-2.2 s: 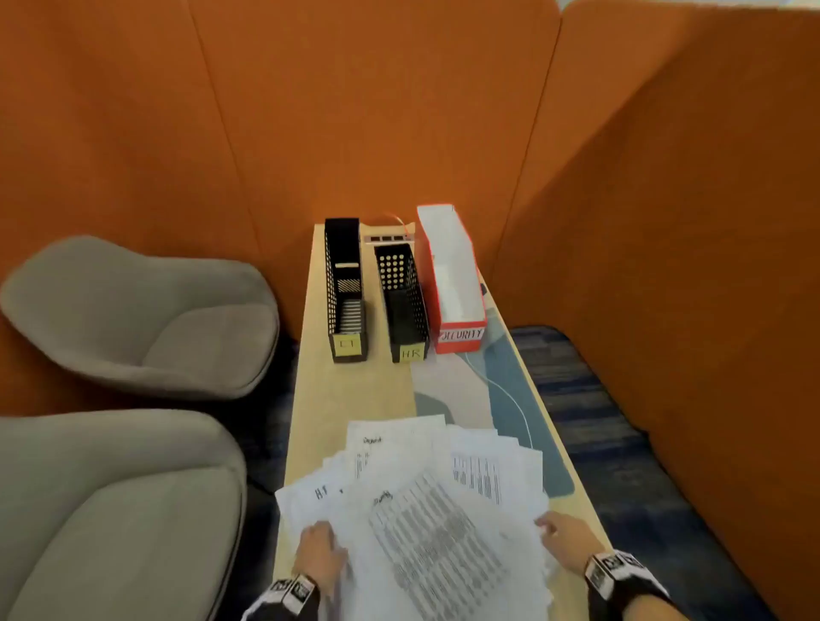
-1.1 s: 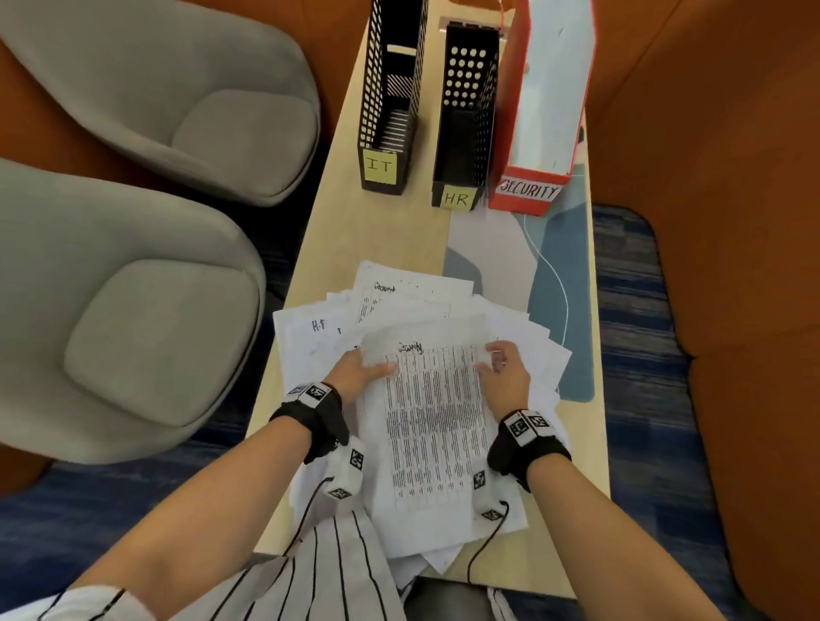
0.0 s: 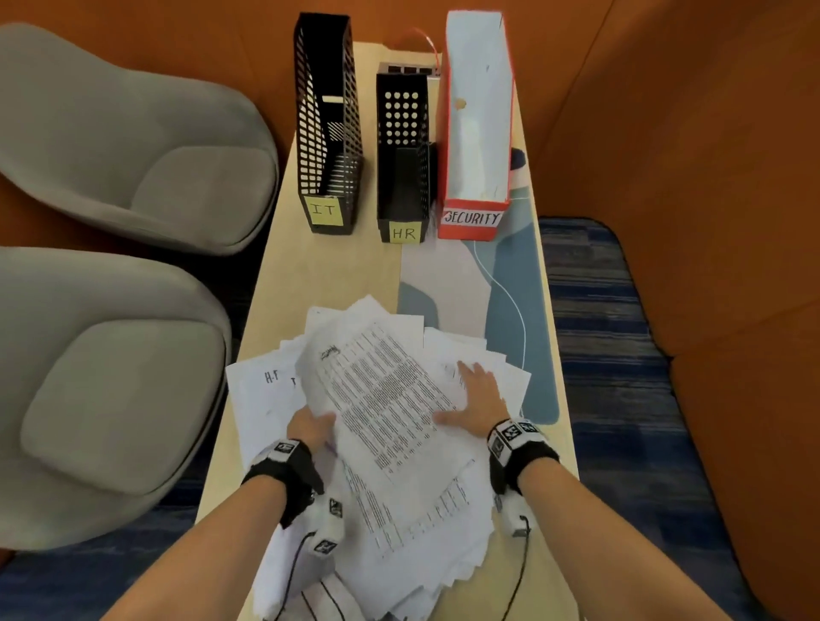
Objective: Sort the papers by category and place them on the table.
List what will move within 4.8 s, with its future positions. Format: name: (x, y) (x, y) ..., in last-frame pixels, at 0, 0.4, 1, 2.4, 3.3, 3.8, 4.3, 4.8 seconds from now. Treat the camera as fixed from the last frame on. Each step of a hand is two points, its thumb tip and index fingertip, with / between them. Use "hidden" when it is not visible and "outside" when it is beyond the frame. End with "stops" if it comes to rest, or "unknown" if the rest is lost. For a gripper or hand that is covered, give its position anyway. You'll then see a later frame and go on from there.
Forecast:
printed sheet marked Security: (383, 399) (397, 465) (417, 465) (492, 314) stops
printed sheet marked IT: (407, 512) hidden hidden (374, 318) (311, 311) (302, 324) stops
bunch of printed sheets marked IT: hidden hidden (423, 515) (423, 515) (423, 515) (394, 568) outside outside
left hand: (330, 412)/(334, 423) (354, 494)/(343, 495) (371, 446)/(377, 437) (318, 317)/(317, 305) (318, 365)/(339, 330) (309, 446)/(325, 446) (325, 514)/(341, 516) (323, 564)/(331, 565)
right hand: (432, 418)/(461, 365) (439, 496)/(447, 413) (456, 452)/(478, 426) (543, 325)/(539, 328) (429, 359)/(436, 331) (408, 467)/(412, 451) (451, 526)/(440, 524) (500, 535)/(494, 527)

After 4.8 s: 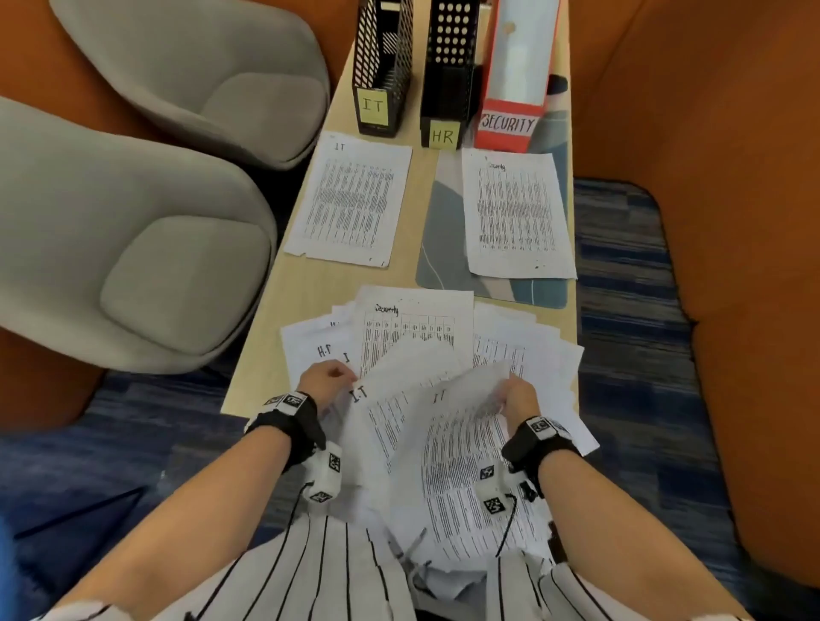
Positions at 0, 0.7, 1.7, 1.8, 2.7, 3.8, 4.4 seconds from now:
bunch of printed sheets marked IT: (459, 467) (461, 449) (477, 438) (478, 437) (473, 428) (403, 254) (351, 183)
left hand: (346, 383)/(353, 381) (350, 393)/(352, 389) (347, 388)/(344, 385) (348, 370)/(347, 373) (351, 377)/(338, 365) (349, 288)/(351, 278) (301, 224)/(299, 228)
right hand: (499, 391)/(495, 391) (499, 369)/(494, 365) (505, 375)/(510, 354) (506, 372)/(511, 349) (506, 350)/(500, 349) (412, 312)/(422, 292) (395, 304)/(418, 317)

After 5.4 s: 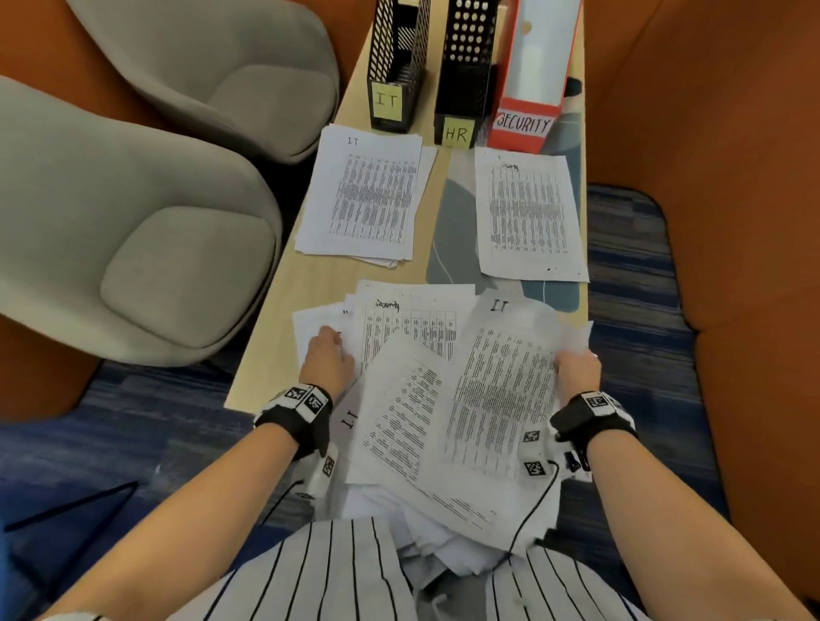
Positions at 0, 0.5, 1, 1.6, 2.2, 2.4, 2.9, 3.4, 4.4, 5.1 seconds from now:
second bunch of printed sheets marked IT: (497, 397) (435, 429) (423, 338) (349, 192) (383, 203) (383, 203) (383, 203) (385, 199) (369, 179) (363, 188)
second printed sheet marked Security: (410, 323) (410, 323) (410, 323) (410, 323) (428, 338) (440, 293) (541, 204) (538, 203) (540, 208) (544, 220)
another printed sheet marked IT: hidden hidden hidden hidden (473, 315) (473, 315) (473, 315) (473, 315) (473, 315) (512, 319)
left hand: (345, 356)/(338, 341) (357, 341)/(363, 340) (398, 344)/(381, 328) (306, 206)/(308, 208) (405, 280)/(385, 265) (405, 286)/(403, 279) (409, 292)/(411, 283) (410, 288)/(440, 252) (382, 258)/(407, 248) (423, 364)/(432, 362)
right hand: (565, 359)/(561, 359) (463, 369)/(465, 336) (469, 299)/(476, 294) (425, 343)/(464, 314) (469, 298)/(471, 292) (494, 277)/(490, 274) (550, 286)/(543, 286) (494, 255)/(534, 213) (490, 267)/(488, 251) (476, 342)/(486, 312)

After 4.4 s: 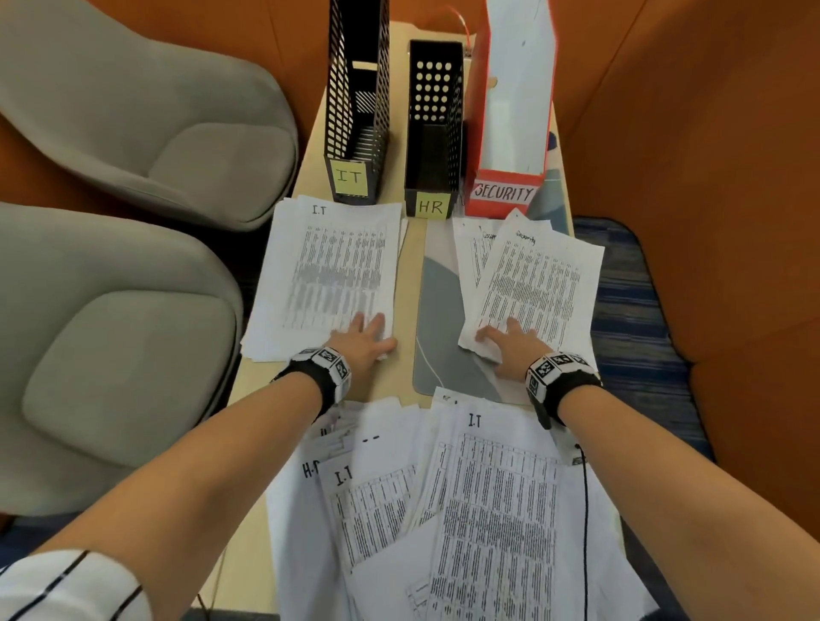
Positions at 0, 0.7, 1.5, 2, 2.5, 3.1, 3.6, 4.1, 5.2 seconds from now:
another printed sheet marked IT: (497, 525) (495, 545) outside (528, 606) (541, 573) (504, 563) (506, 560) (521, 564) (495, 512)
third printed sheet marked Security: hidden hidden hidden hidden (479, 523) hidden hidden (457, 514) hidden
printed sheet marked HR and 9: hidden hidden (484, 568) outside (486, 508) (469, 487) (474, 517) (439, 512) (459, 503)
left hand: (358, 362)/(387, 347) (421, 511)/(430, 502) (443, 534)/(447, 503) (397, 515)/(401, 462) (406, 508)/(409, 531) (402, 515)/(420, 514) (409, 524)/(420, 526) (385, 526)/(392, 521) (453, 511)/(428, 460)
right hand: (485, 363)/(481, 342) (481, 466)/(487, 421) (506, 502)/(515, 452) (560, 481)/(558, 495) (601, 483)/(597, 480) (523, 459)/(523, 436) (528, 457)/(529, 452) (552, 456)/(548, 465) (505, 403)/(514, 416)

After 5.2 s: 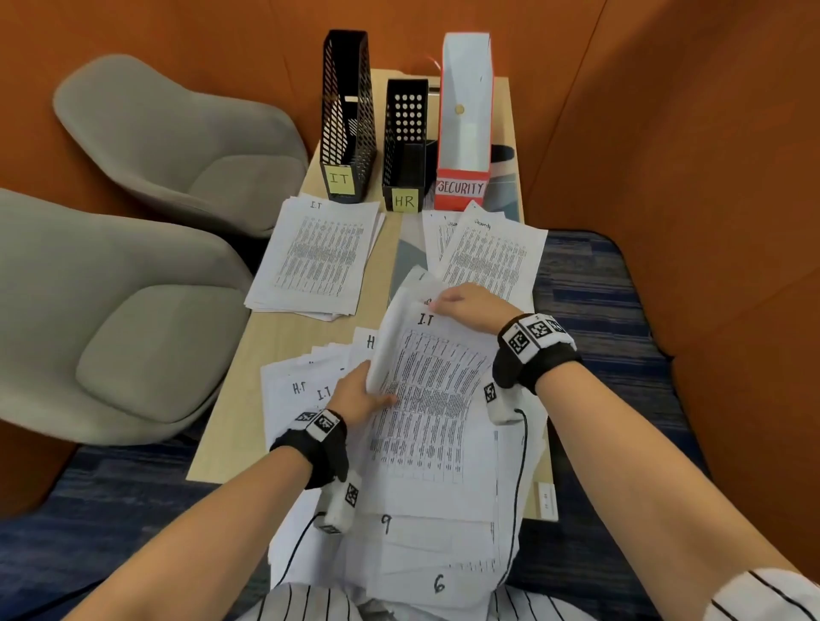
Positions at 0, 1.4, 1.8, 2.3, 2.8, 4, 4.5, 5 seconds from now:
another printed sheet marked IT: (432, 399) (464, 395) (442, 342) (375, 249) (398, 245) (389, 240) stops
third printed sheet marked Security: hidden (480, 256) (492, 262) (491, 266) (505, 267) stops
printed sheet marked HR and 9: (366, 348) (366, 348) (366, 348) (366, 348) (366, 348) (403, 364) (233, 327) (370, 362)
printed sheet marked HR: (385, 391) (385, 391) (385, 391) (385, 391) (385, 391) (385, 391) (385, 391) (426, 326)
left hand: (399, 397)/(384, 367) (445, 407)/(407, 386) (405, 354)/(404, 356) (323, 290)/(327, 274) (368, 281)/(367, 271) (362, 388)/(360, 386) (270, 374)/(276, 378) (340, 392)/(339, 383)
right hand: (432, 308)/(441, 322) (497, 310)/(500, 313) (499, 309)/(535, 300) (528, 313)/(535, 313) (536, 316)/(555, 304) (456, 399)/(477, 368) (418, 413)/(455, 393) (445, 342)/(438, 341)

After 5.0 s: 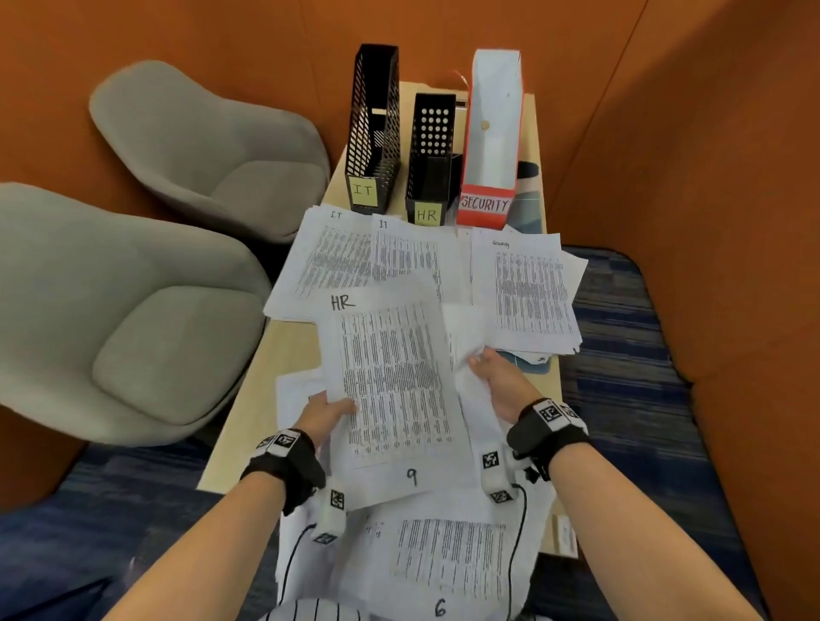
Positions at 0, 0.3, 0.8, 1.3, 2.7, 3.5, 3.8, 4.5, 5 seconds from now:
another printed sheet marked IT: (416, 253) (416, 253) (416, 253) (416, 253) (338, 245) (335, 261) stops
printed sheet marked HR and 9: (391, 382) (404, 401) (412, 360) (399, 365) (457, 242) (430, 281) stops
printed sheet marked HR: (469, 365) hidden hidden hidden hidden (396, 342) (408, 343) stops
printed sheet marked HR and 6: (442, 557) (442, 557) (442, 557) (442, 557) (442, 557) (442, 557) (442, 557) (461, 498) (485, 490)
left hand: (357, 408)/(355, 399) (362, 412)/(363, 405) (368, 409)/(369, 411) (364, 413)/(364, 397) (274, 274)/(278, 265) (295, 294)/(298, 286) (359, 314)/(362, 317) (391, 422)/(403, 417) (391, 432)/(400, 417)
right hand: (466, 363)/(458, 361) (461, 338)/(452, 353) (450, 371)/(450, 349) (429, 431)/(429, 411) (487, 307)/(487, 305) (466, 322)/(471, 317) (468, 310)/(487, 291) (470, 431)/(458, 418) (475, 428)/(469, 412)

